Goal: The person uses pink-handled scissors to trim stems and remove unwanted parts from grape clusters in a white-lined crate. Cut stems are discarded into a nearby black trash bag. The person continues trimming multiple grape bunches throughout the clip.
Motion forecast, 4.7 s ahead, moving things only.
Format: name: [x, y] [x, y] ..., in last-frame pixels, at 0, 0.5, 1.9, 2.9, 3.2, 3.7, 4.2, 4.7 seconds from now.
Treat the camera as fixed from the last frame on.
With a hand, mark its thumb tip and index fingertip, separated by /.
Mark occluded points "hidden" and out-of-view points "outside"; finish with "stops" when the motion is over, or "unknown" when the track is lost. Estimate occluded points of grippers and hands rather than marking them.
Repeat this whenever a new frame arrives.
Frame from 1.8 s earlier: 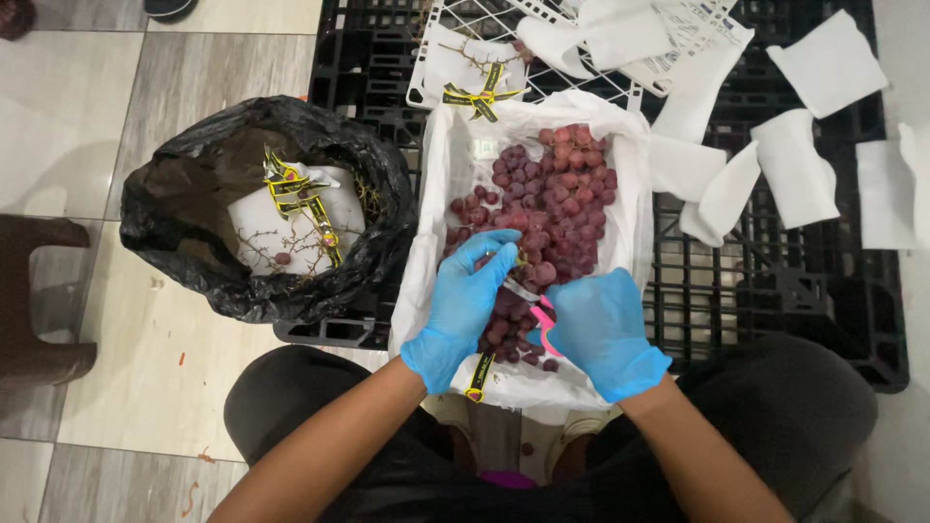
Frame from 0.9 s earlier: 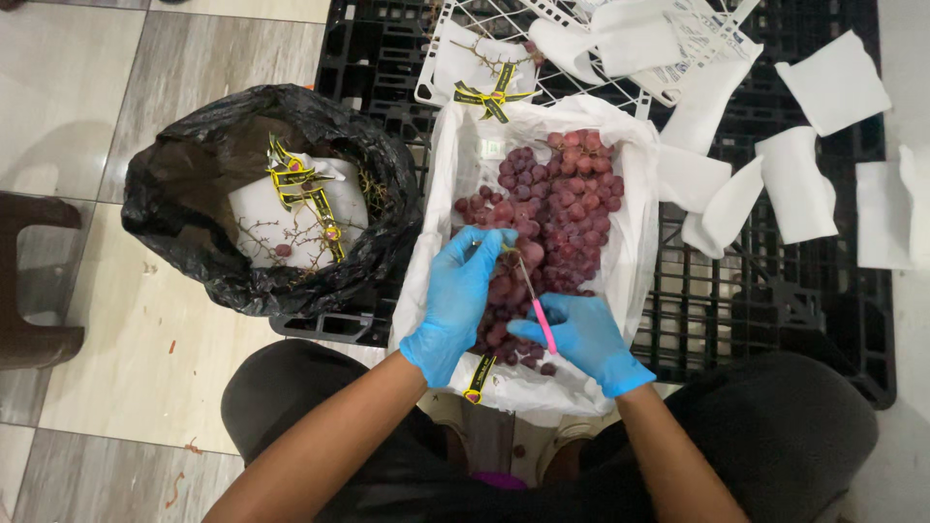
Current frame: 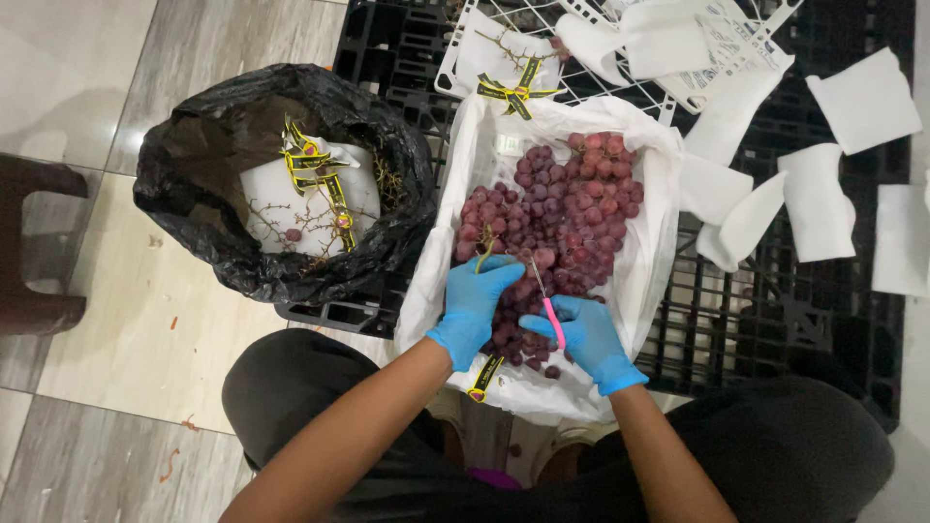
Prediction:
left hand: [516, 268]/[512, 263] [516, 262]/[515, 265] [505, 250]/[507, 257] [502, 243]/[506, 256] [508, 244]/[515, 250] [499, 237]/[509, 244] [506, 237]/[515, 244] [512, 247]/[523, 256]
right hand: [526, 322]/[545, 329] [527, 321]/[548, 331] [530, 335]/[564, 312] [533, 336]/[566, 344] [526, 335]/[556, 347] [525, 337]/[565, 342] [529, 342]/[564, 351] [531, 342]/[563, 351]

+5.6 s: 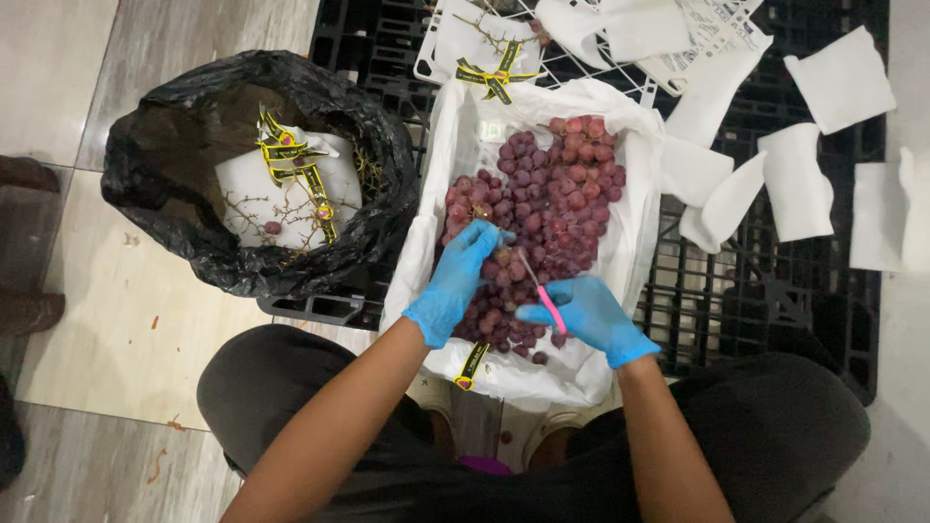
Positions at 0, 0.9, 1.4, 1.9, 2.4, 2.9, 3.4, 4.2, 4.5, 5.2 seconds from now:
pink-handled scissors: [541, 291] [525, 299] [520, 291] [533, 301] [530, 299] [523, 297] [525, 302] [529, 303] [513, 293] [532, 283]
left hand: [494, 232]/[503, 244] [488, 232]/[495, 240] [496, 238]/[502, 245] [484, 228]/[495, 237] [490, 232]/[498, 242] [494, 237]/[498, 250] [487, 233]/[495, 242] [476, 225]/[480, 233] [479, 230]/[484, 237] [478, 231]/[485, 240]
right hand: [523, 320]/[549, 323] [503, 323]/[543, 313] [495, 309]/[538, 309] [510, 324]/[535, 331] [508, 325]/[546, 313] [501, 318]/[544, 303] [511, 319]/[541, 309] [520, 306]/[520, 334] [524, 281]/[495, 310] [515, 286]/[517, 293]

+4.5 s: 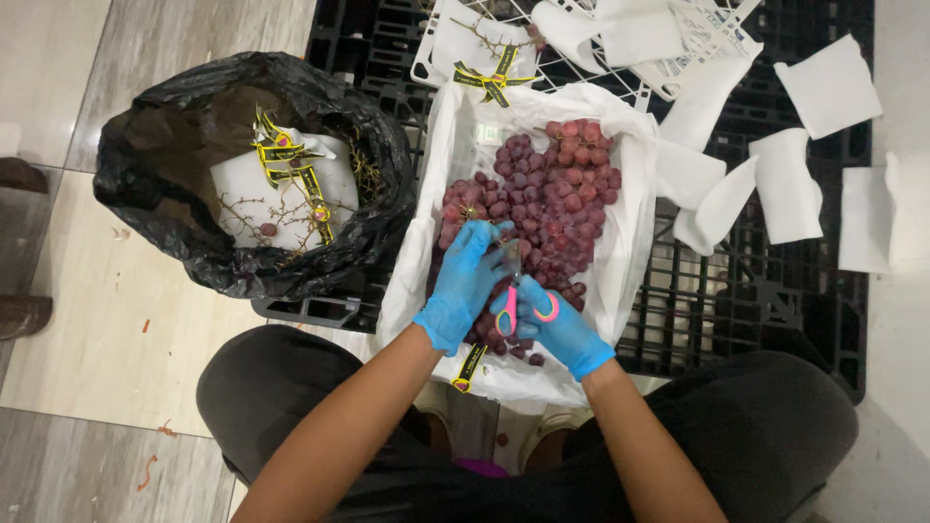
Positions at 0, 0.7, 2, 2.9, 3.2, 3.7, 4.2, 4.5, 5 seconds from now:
pink-handled scissors: [516, 292] [536, 282] [549, 300] [528, 302] [534, 299] [544, 303] [546, 301] [548, 295] [527, 288]
red grape bunch with long stem: [494, 245] [492, 244] [466, 212] stops
small grape sprig: hidden hidden [497, 255] [512, 250] [520, 253] [516, 250] [522, 260] [512, 247] [516, 244]
left hand: [482, 228]/[488, 236] [481, 229]/[488, 238] [478, 260]/[477, 254] [497, 261]/[498, 257] [505, 268]/[502, 268] [501, 259]/[504, 254] [515, 270]/[516, 267] [496, 248]/[500, 248] [505, 251]/[504, 249]
right hand: [527, 279]/[498, 308] [518, 285]/[521, 292] [532, 314]/[533, 318] [516, 321]/[517, 333] [521, 313]/[521, 329] [528, 331]/[543, 335] [530, 332]/[555, 335] [537, 309]/[528, 326] [528, 300]/[507, 316]

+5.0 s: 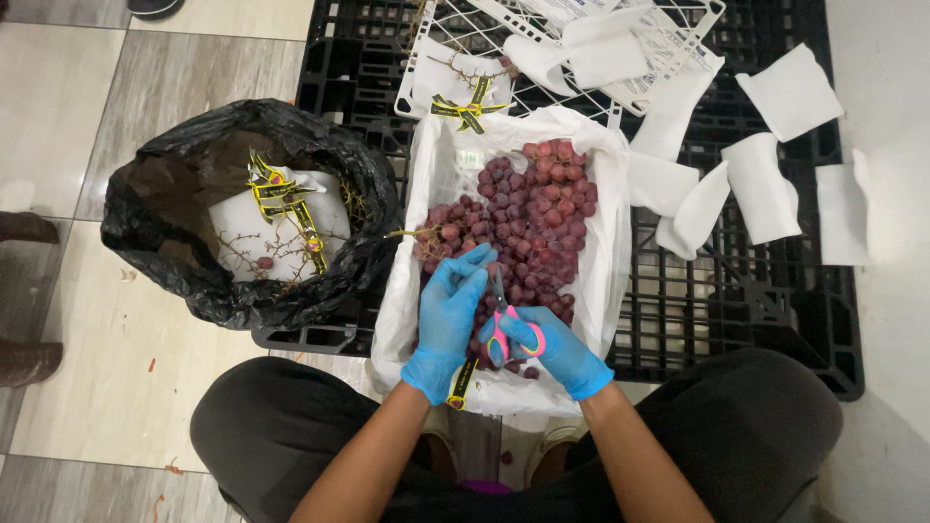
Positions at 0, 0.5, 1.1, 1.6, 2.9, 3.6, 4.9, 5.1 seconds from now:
pink-handled scissors: [504, 309] [514, 304] [505, 284] [493, 275] [538, 277] [564, 264] [480, 275] [482, 271]
red grape bunch with long stem: [446, 238] [446, 238] [446, 238] [446, 238] [469, 245] [486, 214] [478, 225] [480, 226]
left hand: [482, 276]/[481, 274] [502, 274]/[501, 272] [301, 205]/[271, 186] [401, 246]/[371, 225] [477, 216]/[466, 214] [474, 184]/[484, 188] [474, 192]/[463, 188] [475, 198]/[461, 202]
right hand: [506, 320]/[488, 338] [502, 309]/[497, 325] [502, 283]/[509, 276] [494, 280]/[502, 266] [535, 307]/[544, 276] [539, 303]/[541, 283] [462, 299]/[465, 308] [461, 294]/[469, 299]

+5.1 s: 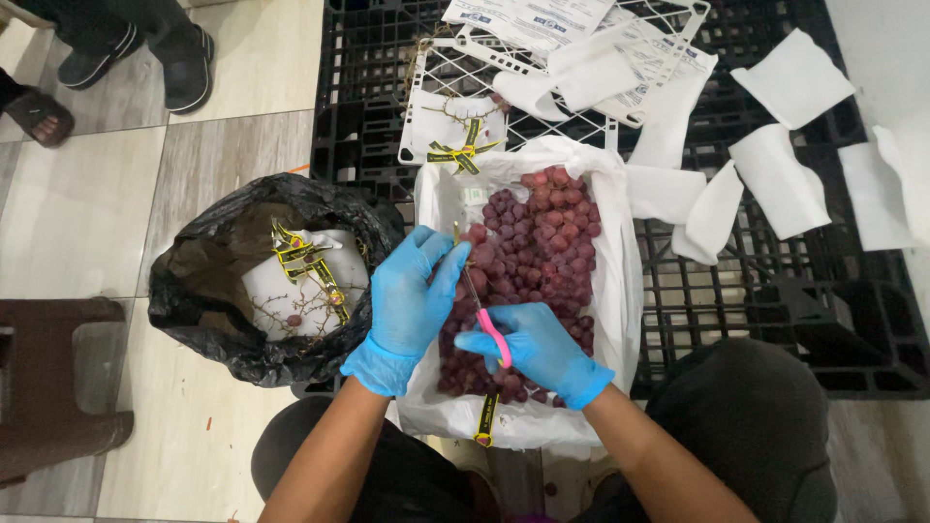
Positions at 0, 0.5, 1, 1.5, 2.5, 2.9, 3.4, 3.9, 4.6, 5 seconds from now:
pink-handled scissors: [484, 317] [488, 314] [497, 310] [515, 322] [515, 322] [510, 337] [515, 346] [474, 340] [504, 332] [499, 326]
red grape bunch with long stem: [474, 275] [475, 272] [468, 274] [474, 285] [472, 292] [468, 289] [466, 288] [461, 284] [474, 301] [484, 296]
left hand: [463, 249]/[451, 255] [464, 247]/[459, 248] [451, 241]/[447, 246] [464, 265]/[461, 269] [461, 283]/[458, 290] [458, 262]/[458, 269] [455, 253]/[458, 255] [448, 246]/[455, 257] [467, 264]/[477, 275] [481, 267]/[494, 280]
right hand: [463, 344]/[475, 345] [464, 338]/[502, 337] [471, 334]/[504, 339] [500, 357]/[519, 362] [498, 358]/[541, 352] [497, 377]/[534, 363] [506, 390]/[533, 376] [460, 377]/[489, 370] [496, 372]/[526, 338] [484, 365]/[519, 332]

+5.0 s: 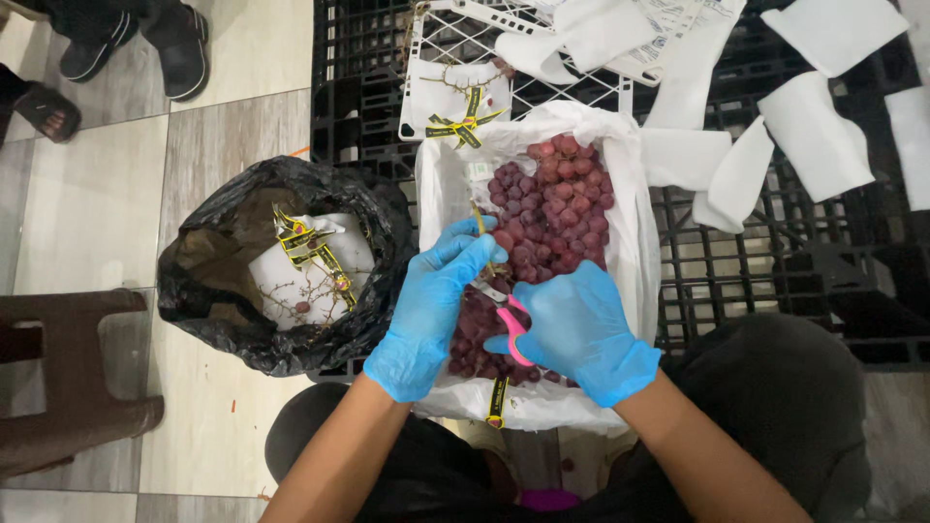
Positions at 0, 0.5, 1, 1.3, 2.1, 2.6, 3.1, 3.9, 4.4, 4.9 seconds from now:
pink-handled scissors: [506, 308] [526, 313] [522, 302] [535, 319] [514, 315] [513, 311] [513, 325] [515, 316] [531, 332] [522, 329]
red grape bunch with long stem: [488, 279] [485, 284] [490, 292] [479, 292] [485, 291] [490, 289] [481, 279] [513, 281] [484, 278] [488, 278]
left hand: [484, 248]/[498, 261] [467, 234]/[484, 245] [480, 244]/[496, 245] [464, 252]/[481, 265] [474, 263]/[488, 279] [492, 262]/[503, 275] [473, 238]/[489, 250] [500, 250]/[516, 275] [475, 241]/[489, 242] [479, 238]/[490, 218]
right hand: [492, 349]/[528, 314] [513, 359]/[555, 348] [508, 343]/[549, 337] [527, 351]/[549, 363] [505, 348]/[519, 355] [501, 346]/[520, 346] [501, 367]/[543, 354] [495, 338]/[542, 329] [522, 366]/[553, 337] [507, 359]/[548, 341]

